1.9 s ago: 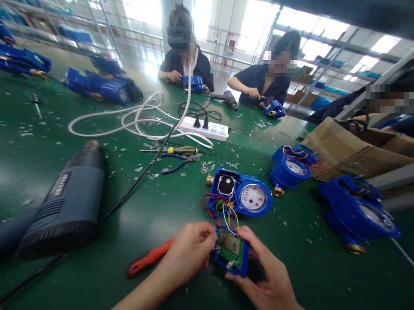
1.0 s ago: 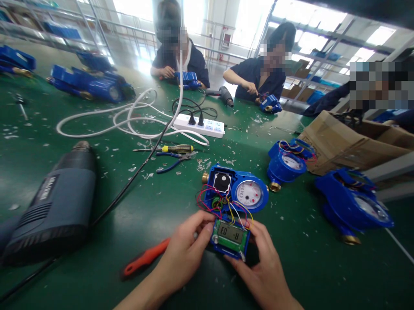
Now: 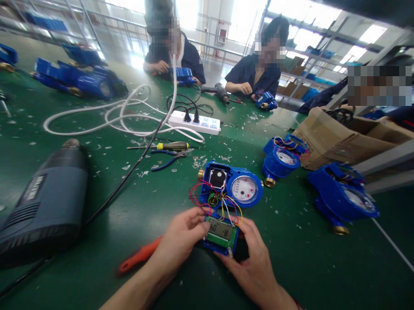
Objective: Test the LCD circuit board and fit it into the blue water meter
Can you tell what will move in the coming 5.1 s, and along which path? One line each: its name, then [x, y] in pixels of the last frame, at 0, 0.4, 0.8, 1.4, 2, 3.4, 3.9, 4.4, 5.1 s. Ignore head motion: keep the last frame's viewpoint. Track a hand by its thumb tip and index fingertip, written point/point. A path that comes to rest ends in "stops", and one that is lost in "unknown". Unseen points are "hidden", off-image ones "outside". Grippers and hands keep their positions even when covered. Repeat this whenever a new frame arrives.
left hand: [215, 223]/[216, 212] [213, 220]/[214, 213] [212, 220]/[213, 213] [212, 221]/[213, 216] [212, 217]/[212, 215] [217, 236]/[214, 222] [209, 218]/[210, 229] [210, 219]/[211, 224] [209, 219]/[210, 228]
right hand: [221, 248]/[230, 220] [221, 249]/[229, 220] [221, 249]/[227, 220] [221, 249]/[227, 222] [217, 248]/[225, 220] [236, 258]/[228, 213] [232, 254]/[239, 212] [230, 253]/[239, 214] [229, 257]/[241, 215]

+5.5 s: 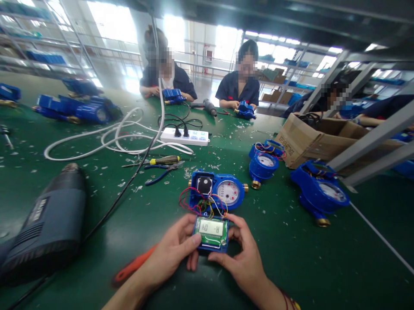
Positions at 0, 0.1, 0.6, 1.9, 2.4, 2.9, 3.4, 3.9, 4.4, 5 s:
LCD circuit board in blue holder: [212, 234] [205, 230] [204, 245] [218, 195] [226, 196] [225, 197] [238, 189] stops
blue water meter with open wiring compartment: [217, 191] [217, 191] [215, 194] [236, 225] [243, 228] stops
left hand: [202, 235]/[203, 227] [193, 223]/[197, 222] [189, 236]/[185, 226] [224, 172]/[212, 178] [230, 176]/[226, 183] [235, 176]/[226, 184] [244, 194]/[246, 192] [245, 199]/[252, 196] [248, 194]/[251, 200] [249, 192]/[251, 197]
right hand: [208, 259]/[226, 217] [206, 275]/[222, 219] [224, 185]/[227, 172] [248, 208]/[243, 211] [250, 196]/[244, 181] [251, 191]/[245, 195] [254, 190]/[248, 199] [255, 196]/[253, 208] [255, 197]/[253, 208] [258, 196]/[258, 205]

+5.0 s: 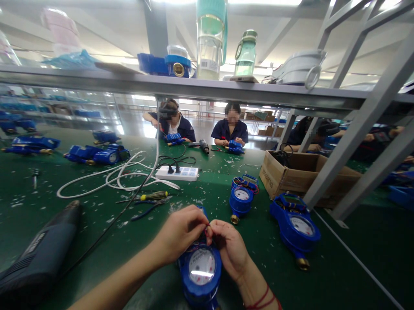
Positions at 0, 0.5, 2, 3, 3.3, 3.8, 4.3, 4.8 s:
LCD circuit board in blue holder: [196, 218] hidden [192, 229] [186, 225] [184, 221] stops
left hand: [205, 224]/[207, 229] [204, 224]/[206, 228] [203, 224]/[198, 229] [180, 238]/[178, 211] [178, 237]/[175, 212] [177, 241]/[175, 221] [178, 246]/[179, 231] [180, 247]/[182, 232]
right hand: [212, 228]/[211, 236] [212, 225]/[211, 236] [208, 224]/[206, 226] [207, 224]/[206, 226] [209, 224]/[207, 225] [197, 236]/[197, 232] [199, 236]/[195, 233] [197, 238]/[193, 233]

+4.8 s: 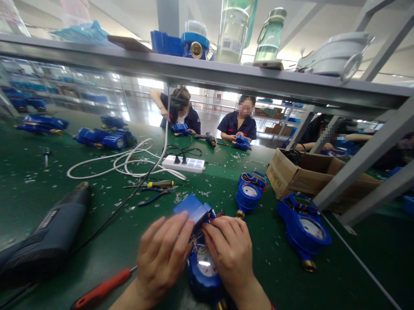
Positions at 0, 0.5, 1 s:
left hand: [190, 238]/[194, 224] [191, 239]/[195, 225] [187, 224]/[181, 199]
right hand: [208, 231]/[203, 225] [211, 235]/[204, 227] [232, 220]/[229, 222]

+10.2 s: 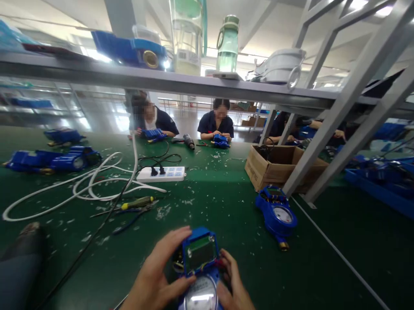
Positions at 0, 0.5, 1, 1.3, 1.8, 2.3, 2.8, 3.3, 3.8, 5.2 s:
LCD circuit board in blue holder: [200, 251] [227, 291] [233, 302] [236, 284] [231, 257] [211, 239] [188, 225] [189, 230] [190, 231] [201, 235]
blue water meter with open wiring compartment: [201, 288] [193, 278] [193, 278] [195, 282] [195, 288] [195, 291] [199, 290] stops
right hand: [219, 281]/[220, 254] [239, 296]/[232, 270] outside/[244, 278] [230, 308]/[246, 262] [232, 258]/[236, 234] [203, 246]/[216, 218] [167, 247]/[192, 216] [203, 226]/[200, 211] [204, 247]/[206, 242] [207, 233]/[207, 240]

